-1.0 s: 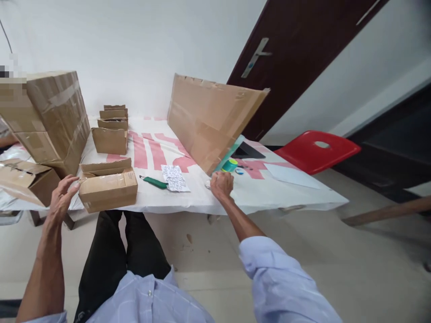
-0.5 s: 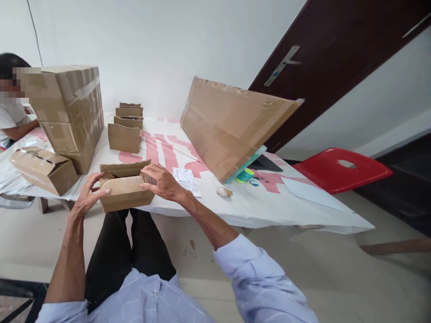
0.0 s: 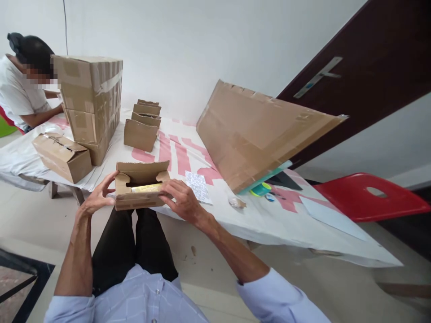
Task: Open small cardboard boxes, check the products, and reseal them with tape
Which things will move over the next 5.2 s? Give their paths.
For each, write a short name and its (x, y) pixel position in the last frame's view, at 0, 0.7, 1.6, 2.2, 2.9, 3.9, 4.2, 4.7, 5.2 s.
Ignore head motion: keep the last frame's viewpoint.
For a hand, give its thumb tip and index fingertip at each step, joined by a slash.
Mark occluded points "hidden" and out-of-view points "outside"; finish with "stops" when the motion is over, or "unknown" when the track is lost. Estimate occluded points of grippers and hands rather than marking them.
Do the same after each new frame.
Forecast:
yellow snack box: (145, 188) (145, 194) (145, 173) (149, 175) (138, 160) (133, 160) (136, 147) (137, 145) (135, 155)
left hand: (117, 199)/(119, 171) (131, 207)/(121, 170) (130, 195)/(121, 162) (136, 167)/(126, 139) (125, 169)/(108, 167) (127, 169)/(113, 166) (127, 161)/(110, 156) (128, 162)/(111, 155) (128, 168)/(111, 161)
right hand: (161, 194)/(159, 195) (155, 196)/(148, 192) (159, 174)/(153, 164) (157, 156)/(150, 155) (161, 154)/(161, 142) (142, 161)/(141, 147) (148, 149)/(150, 129) (152, 148)/(152, 128) (145, 157)/(145, 140)

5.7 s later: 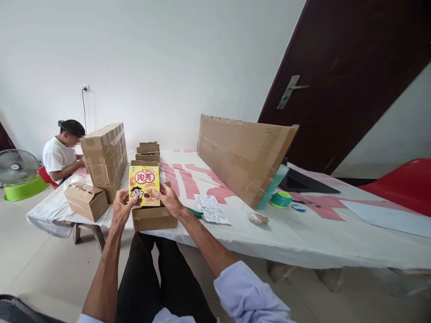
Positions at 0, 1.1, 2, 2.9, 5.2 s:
small brown cardboard box: (155, 216) (160, 210) (163, 213) (165, 219) (153, 165)
yellow snack box: (144, 186) (191, 180) (157, 177) (157, 177) hidden
left hand: (137, 196)/(128, 193) (142, 203)/(146, 196) (134, 206)/(136, 204) (150, 234)/(138, 210) (159, 174)/(157, 180)
right hand: (151, 191)/(150, 182) (193, 189)/(202, 185) (162, 181)/(164, 179) (178, 219)/(191, 194) (176, 207)/(173, 211)

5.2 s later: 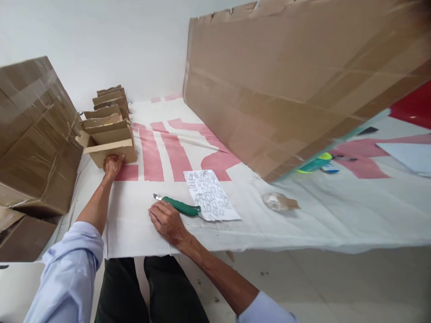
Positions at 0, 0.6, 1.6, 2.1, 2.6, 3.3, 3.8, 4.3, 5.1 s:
small brown cardboard box: (110, 144) (113, 153) stops
small brown cardboard box: (24, 237) (24, 237) (24, 237) (63, 238) (108, 240) (129, 233) (132, 231) (138, 228) (124, 243)
small white sticker: hidden hidden hidden hidden hidden hidden hidden (108, 259) (92, 289)
right hand: (152, 212)/(149, 217) (154, 210)/(149, 214) (154, 214)/(151, 206) (98, 244)/(102, 222) (120, 233)/(124, 206) (144, 224)/(142, 204) (148, 224)/(146, 203) (153, 223)/(151, 206) (93, 292)/(101, 288)

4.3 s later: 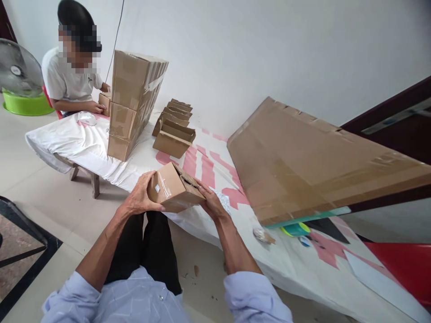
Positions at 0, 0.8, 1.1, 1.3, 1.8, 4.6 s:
small white sticker: (158, 188) (170, 186) hidden hidden hidden hidden
left hand: (164, 211)/(157, 171) (178, 210)/(171, 175) (179, 209)/(172, 175) stops
right hand: (197, 186)/(192, 180) (173, 186)/(173, 189) (173, 187)/(173, 191) (173, 187)/(172, 192) (176, 184)/(172, 187) (234, 216)/(229, 218)

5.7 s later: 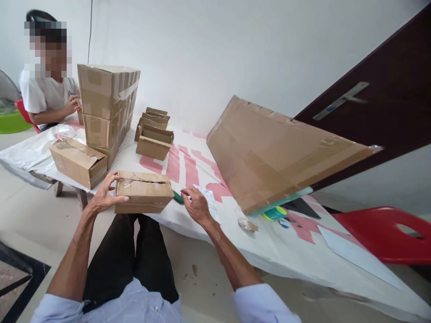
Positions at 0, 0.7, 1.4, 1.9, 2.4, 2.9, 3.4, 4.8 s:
small white sticker: (189, 197) (198, 195) (189, 219) (197, 221) (209, 226) (220, 226) (238, 210) (226, 211)
left hand: (127, 199)/(121, 182) (126, 184)/(116, 171) (196, 220)/(186, 218) (194, 222)/(198, 228) (210, 226)/(214, 233) (218, 225)/(220, 232) (216, 216)/(218, 221) (205, 215)/(208, 219)
right hand: (182, 192)/(181, 195) (212, 194)/(201, 198) (204, 218)/(192, 221) (198, 219)/(195, 224) (210, 225)/(205, 232) (225, 223)/(216, 231) (236, 210)/(235, 213) (227, 209)/(224, 213)

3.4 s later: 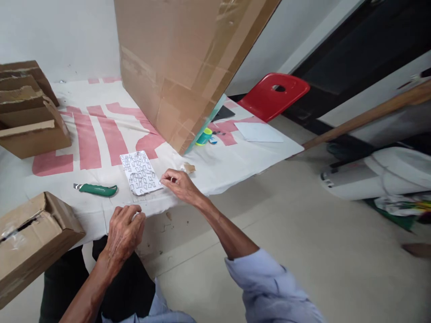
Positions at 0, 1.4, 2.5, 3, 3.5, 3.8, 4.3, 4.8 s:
small brown cardboard box: (34, 244) (34, 244) (34, 244) (45, 247) (49, 246) (49, 247) (48, 247) (42, 246)
green utility knife: (96, 189) (96, 189) (96, 189) (101, 199) outside outside (36, 225) (90, 209)
left hand: (141, 215)/(145, 219) (134, 214)/(139, 217) outside outside outside outside outside outside
right hand: (161, 183)/(162, 186) (157, 179)/(157, 184) (131, 193)/(131, 194) (102, 203)/(102, 201) outside outside/(1, 261) (34, 231)/(56, 219) (95, 200)/(94, 197)

